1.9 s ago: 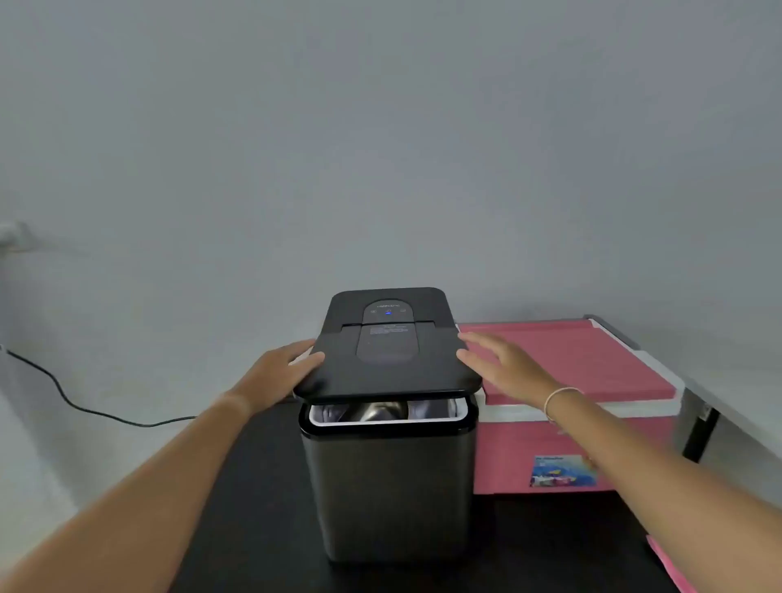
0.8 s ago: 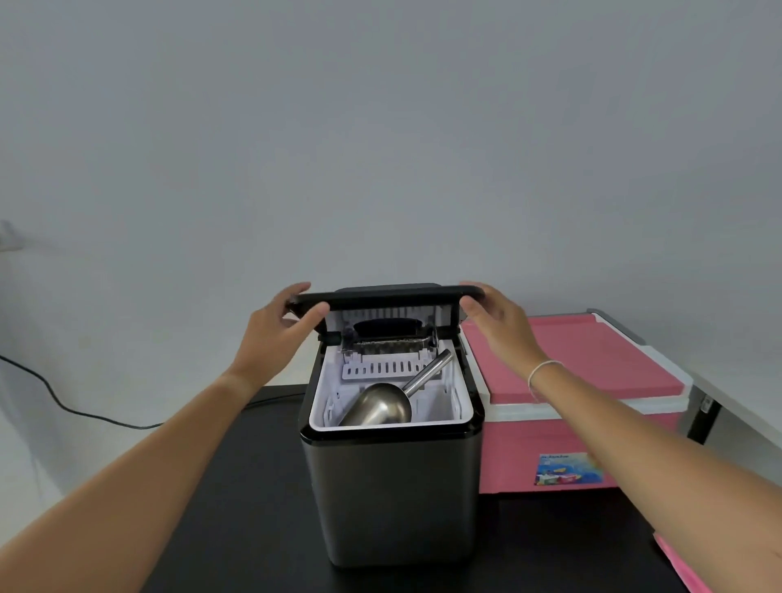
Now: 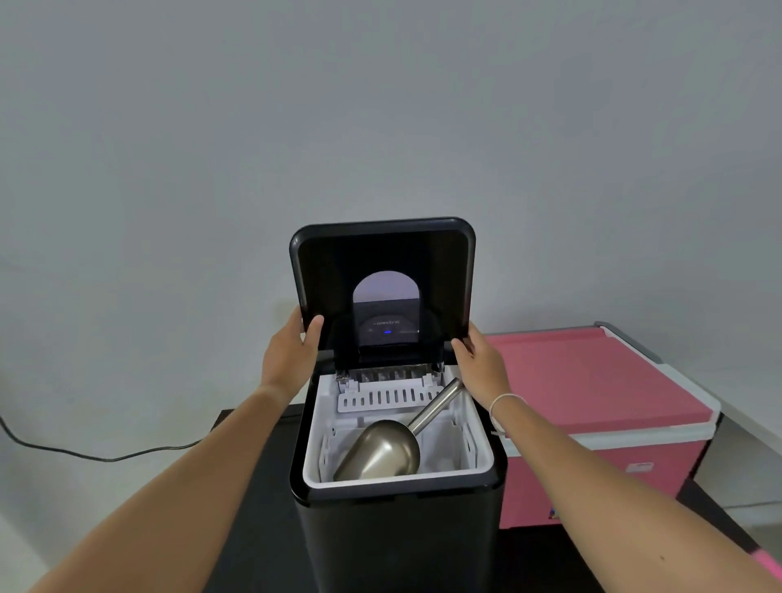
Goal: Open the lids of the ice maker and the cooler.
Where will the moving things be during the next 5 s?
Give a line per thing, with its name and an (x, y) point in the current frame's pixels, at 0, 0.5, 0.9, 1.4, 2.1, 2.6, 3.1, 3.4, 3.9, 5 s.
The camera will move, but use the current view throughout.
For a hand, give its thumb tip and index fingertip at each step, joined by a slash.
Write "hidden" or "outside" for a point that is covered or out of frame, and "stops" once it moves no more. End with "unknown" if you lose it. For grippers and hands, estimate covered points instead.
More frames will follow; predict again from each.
pink cooler lid: (591, 379) (591, 379) (591, 379) (591, 379) (591, 379) (591, 379) (585, 379) (578, 378) (584, 348) (529, 284)
left hand: (318, 316)/(316, 308) (325, 347)/(322, 324) (326, 351)/(325, 333) (320, 345)/(312, 323) (501, 359)/(490, 331) (569, 420)/(546, 385) (557, 432)/(531, 393) (552, 433)/(534, 393) (564, 370)/(540, 352) (483, 231)/(471, 212)
right hand: (455, 338)/(458, 315) (454, 343)/(467, 317) (453, 346)/(468, 321) (455, 368)/(472, 340) (605, 397)/(607, 367) (698, 429)/(686, 392) (657, 428)/(646, 387) (652, 422)/(633, 387) (667, 362)/(656, 346) (586, 236)/(592, 208)

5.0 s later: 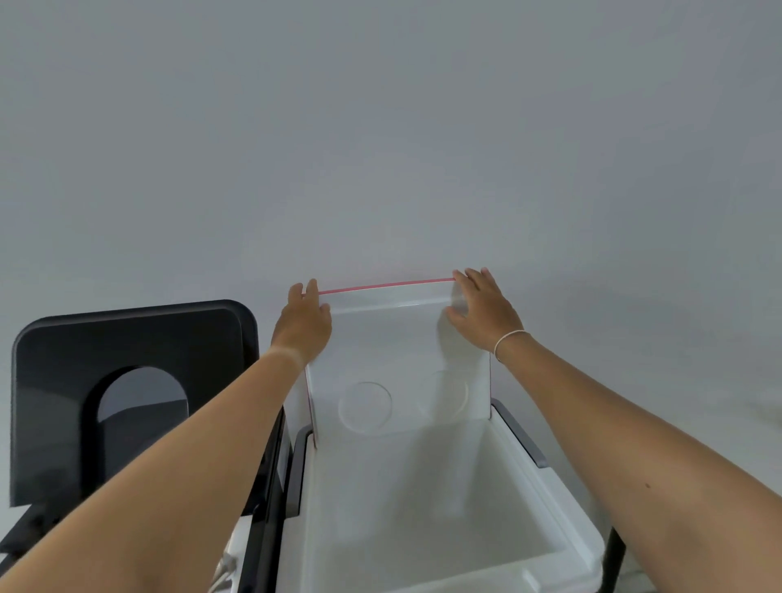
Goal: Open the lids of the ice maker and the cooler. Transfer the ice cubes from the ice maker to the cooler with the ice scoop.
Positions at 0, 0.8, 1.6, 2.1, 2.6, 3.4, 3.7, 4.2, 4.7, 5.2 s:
left hand: (322, 303)/(311, 278) (336, 311)/(315, 277) (162, 464)/(140, 397) outside outside/(6, 551) outside outside outside outside outside
right hand: (450, 304)/(458, 269) (444, 317)/(450, 280) (295, 483)/(296, 416) outside outside outside outside outside outside outside

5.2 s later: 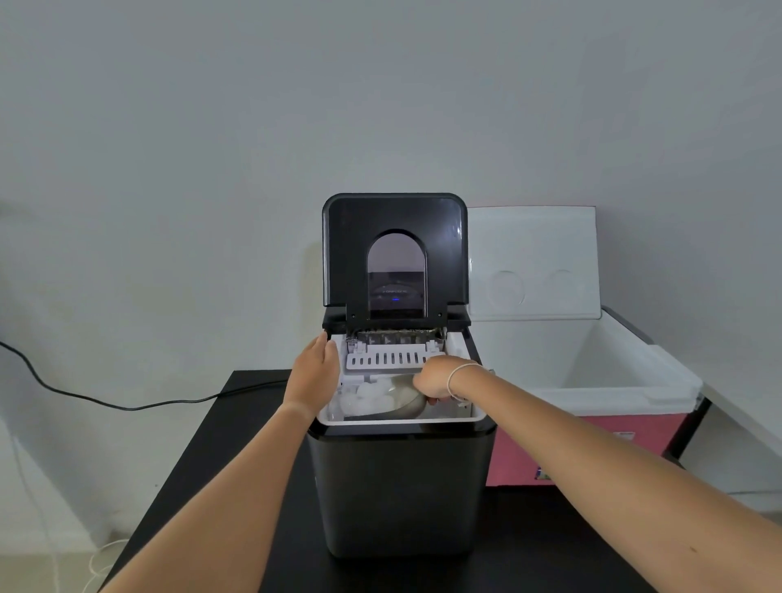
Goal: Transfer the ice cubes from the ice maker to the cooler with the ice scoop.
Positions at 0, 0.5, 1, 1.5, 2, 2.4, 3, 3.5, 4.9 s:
metal ice scoop: (391, 400) (402, 381) (442, 356) (550, 323) (557, 364) (554, 357) (454, 359) (427, 398) (385, 406)
scoopful of ice cubes: (370, 399) (384, 372) (424, 347) (537, 314) (544, 369) hidden hidden hidden hidden
left hand: (330, 342)/(331, 330) (328, 339)/(345, 338) (329, 339)/(341, 336) (329, 341)/(335, 341) (332, 340)/(335, 336) (331, 340)/(339, 339) (328, 341)/(340, 356) (328, 342)/(337, 364) (325, 342)/(332, 363)
right hand: (426, 383)/(434, 403) (441, 369)/(444, 387) (474, 348)/(480, 367) (582, 322)/(585, 337) (582, 358)/(593, 378) (575, 345)/(585, 358) (467, 327)/(497, 343) (441, 371)/(446, 380) (409, 384)/(420, 402)

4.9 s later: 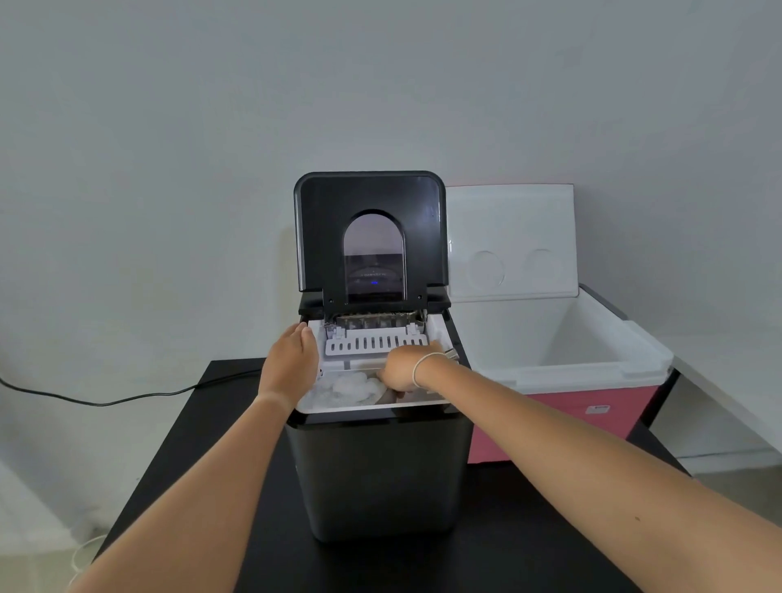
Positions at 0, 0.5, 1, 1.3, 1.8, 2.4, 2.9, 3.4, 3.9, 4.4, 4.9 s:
metal ice scoop: (367, 393) (376, 389) (382, 375) (390, 359) (485, 311) (537, 341) (530, 323) (423, 340) (412, 367) (402, 391) (402, 389)
scoopful of ice cubes: (346, 389) (358, 384) (371, 365) (376, 346) (475, 298) (526, 341) hidden hidden hidden hidden hidden
right hand: (391, 369)/(402, 386) (405, 362)/(414, 381) (415, 359)/(423, 378) (427, 350)/(432, 369) (512, 299)/(522, 329) (557, 335)/(563, 352) (565, 318)/(565, 334) (458, 312)/(481, 331) (414, 365)/(425, 374) (412, 366)/(417, 369) (408, 363)/(412, 370)

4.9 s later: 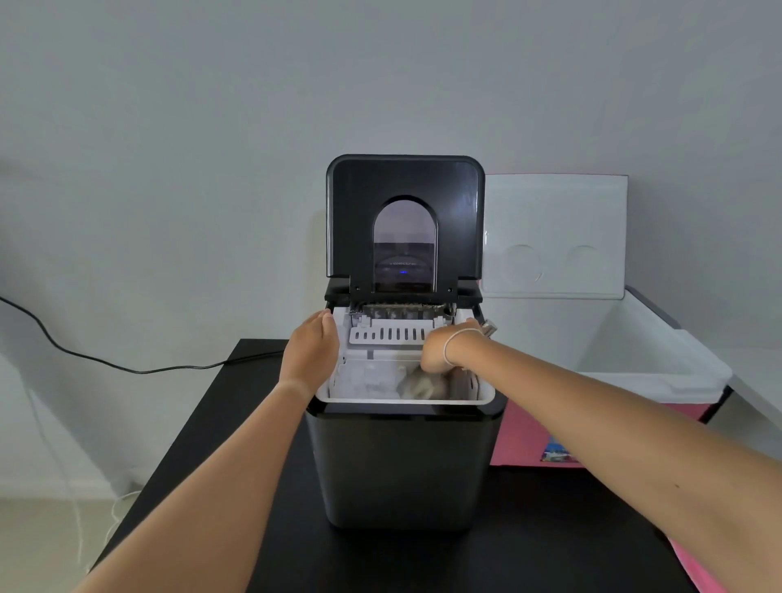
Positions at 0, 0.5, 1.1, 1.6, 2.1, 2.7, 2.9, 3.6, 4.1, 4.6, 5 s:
metal ice scoop: (423, 384) (392, 391) (386, 390) (388, 383) (392, 375) (445, 327) (498, 313) (575, 339) (548, 278) (437, 373) (460, 314)
scoopful of ice cubes: (386, 386) (365, 390) (368, 390) (371, 384) (372, 370) (431, 316) (488, 301) (543, 351) hidden hidden hidden
right hand: (431, 357)/(434, 365) (398, 378)/(410, 383) (403, 366)/(418, 381) (414, 364)/(420, 370) (439, 362)/(438, 370) (485, 319)/(490, 336) (538, 305)/(543, 323) (611, 331)/(615, 353) (603, 277)/(609, 310) (446, 339)/(453, 354) (444, 356)/(447, 363)

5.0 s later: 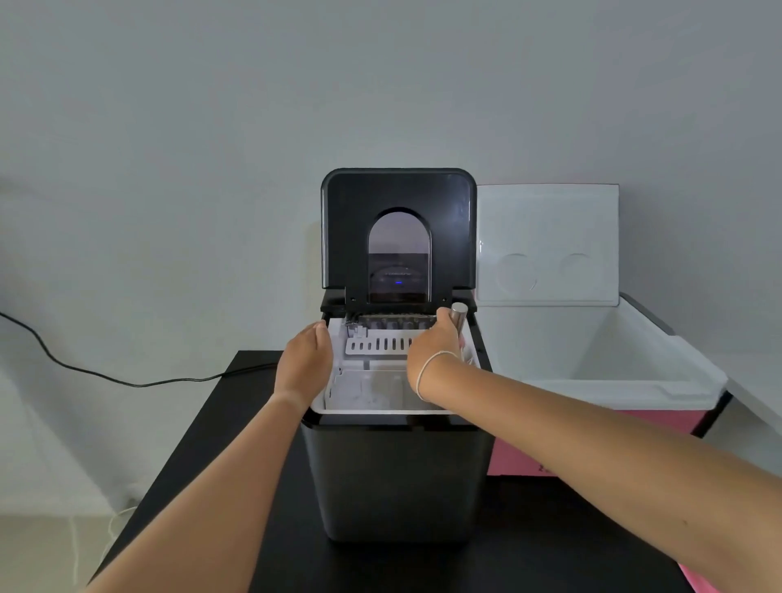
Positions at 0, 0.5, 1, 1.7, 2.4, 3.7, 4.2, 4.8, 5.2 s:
metal ice scoop: (455, 323) (417, 398) (385, 404) (381, 391) (402, 364) (551, 339) (430, 327) (430, 397) (425, 400)
scoopful of ice cubes: hidden hidden (360, 397) (363, 388) (392, 353) hidden hidden hidden hidden
left hand: (318, 326)/(327, 351) (318, 327)/(323, 351) (319, 326)/(323, 351) (318, 327)/(325, 351) (316, 326)/(340, 340) (316, 328)/(333, 339) (315, 329)/(332, 341) (316, 327)/(327, 348) (315, 326)/(329, 346)
right hand: (440, 365)/(443, 372) (425, 372)/(432, 379) (397, 387)/(402, 389) (415, 366)/(426, 374) (452, 348)/(456, 362) (586, 321)/(585, 335) (469, 292)/(481, 319) (433, 369)/(434, 367) (425, 368)/(430, 370)

